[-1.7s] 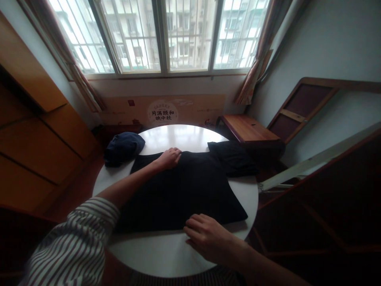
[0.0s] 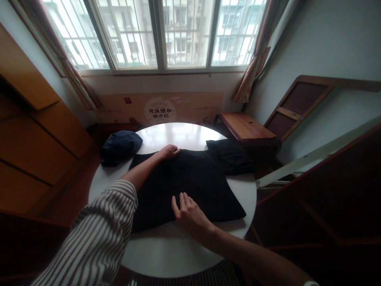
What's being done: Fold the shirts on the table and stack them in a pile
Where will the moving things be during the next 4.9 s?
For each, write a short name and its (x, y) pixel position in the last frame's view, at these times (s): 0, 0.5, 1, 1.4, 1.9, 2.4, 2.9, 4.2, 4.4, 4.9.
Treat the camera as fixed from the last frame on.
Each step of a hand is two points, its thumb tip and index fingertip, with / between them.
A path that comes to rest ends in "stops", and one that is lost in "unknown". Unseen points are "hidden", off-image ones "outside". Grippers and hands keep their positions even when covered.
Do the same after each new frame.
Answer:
black shirt: (179, 186) (168, 184) (181, 187) (179, 187) (183, 189) (184, 186) (181, 187) (183, 190) (183, 180) (184, 170)
left hand: (182, 149)/(175, 155) (164, 121)/(162, 121) unknown
right hand: (178, 209)/(173, 197) (195, 209)/(170, 194) (216, 195)/(208, 181) (214, 196)/(203, 190) (220, 206)/(204, 200) (177, 209)/(166, 197) (191, 200)/(183, 191) (179, 163)/(177, 155) (179, 156)/(177, 149) (181, 160)/(178, 153)

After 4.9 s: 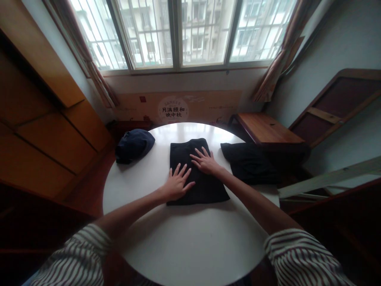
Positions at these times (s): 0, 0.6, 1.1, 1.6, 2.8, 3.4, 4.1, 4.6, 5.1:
black shirt: (195, 173) (194, 174) (198, 175) (194, 173) (194, 174) (191, 171) (190, 166) (186, 167) (181, 162)
left hand: (193, 182)/(192, 168) (197, 170)/(201, 166) (209, 150)/(207, 145) (178, 154)/(174, 148) (180, 163)/(174, 153) (177, 162)/(174, 153) (171, 151)/(167, 146) (174, 158)/(168, 149) (169, 150)/(164, 145)
right hand: (193, 162)/(190, 155) (195, 201)/(191, 187) (184, 232)/(179, 200) (209, 163)/(212, 159) (204, 164)/(203, 157) (206, 162)/(209, 147) (202, 149)/(207, 140) (199, 157)/(202, 142) (196, 154)/(204, 142)

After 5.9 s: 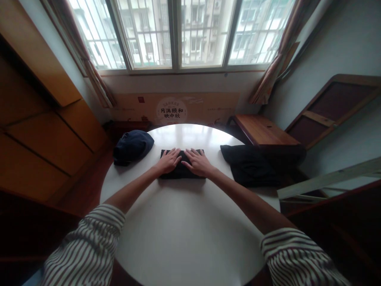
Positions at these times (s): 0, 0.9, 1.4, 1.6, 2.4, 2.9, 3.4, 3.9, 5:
black shirt: (183, 165) (184, 154) (187, 181) (187, 183) (188, 183) (188, 163) (191, 172) (190, 174) (195, 186)
left hand: (178, 157)/(180, 151) (171, 146)/(174, 140) (171, 201)/(176, 195) (184, 176)/(187, 169) (173, 170)/(166, 170) (171, 160)/(173, 154) (172, 188)/(176, 178) (178, 177)/(175, 181) (175, 181)/(183, 178)
right hand: (184, 161)/(184, 153) (199, 151)/(197, 142) (216, 200)/(202, 192) (192, 177)/(187, 166) unknown

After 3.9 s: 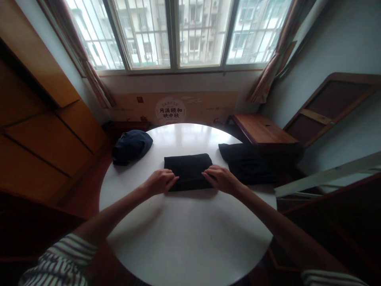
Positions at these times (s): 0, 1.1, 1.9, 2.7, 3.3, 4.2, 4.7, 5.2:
black shirt: (189, 172) (194, 184) (182, 192) (248, 163) (250, 162) (248, 160) stops
navy button-up shirt: (132, 147) (132, 147) (132, 147) (132, 147) (132, 147) (132, 147) (162, 130) (185, 165)
left hand: (176, 176)/(174, 180) (174, 180)/(182, 176) (173, 176)/(167, 169) (230, 159)/(224, 148) (253, 169)/(248, 157) unknown
right hand: (204, 174)/(203, 177) (206, 177)/(210, 170) (193, 169)/(195, 168) (256, 143)/(258, 136) (239, 144)/(238, 138) (200, 165)/(197, 168) (199, 158)/(193, 161) (211, 151)/(212, 147)

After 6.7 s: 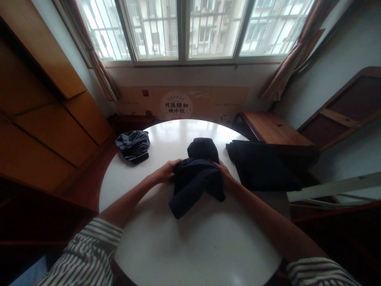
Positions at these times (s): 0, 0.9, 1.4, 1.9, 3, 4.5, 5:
navy button-up shirt: (197, 175) (186, 172) (179, 186) (179, 184) (180, 193) (178, 178) (178, 177)
left hand: (184, 175)/(187, 165) (182, 179)/(189, 166) (179, 164)/(179, 156) (158, 143)/(160, 148) (171, 152)/(166, 159) (172, 156)/(177, 150) (174, 183)/(178, 183)
right hand: (208, 159)/(206, 154) (216, 152)/(220, 145) unknown

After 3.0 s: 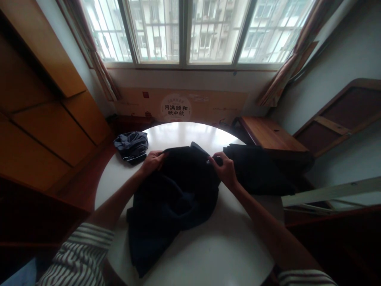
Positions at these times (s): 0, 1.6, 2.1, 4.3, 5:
navy button-up shirt: (176, 195) (175, 180) (175, 178) (186, 197) (186, 196)
left hand: (169, 154)/(164, 161) (170, 157)/(175, 152) (171, 185)/(175, 185) (139, 154)/(136, 153) (140, 198)/(139, 199)
right hand: (209, 158)/(212, 159) (189, 174)/(184, 169) (190, 189)/(185, 187) outside/(184, 238) (252, 265)/(235, 248)

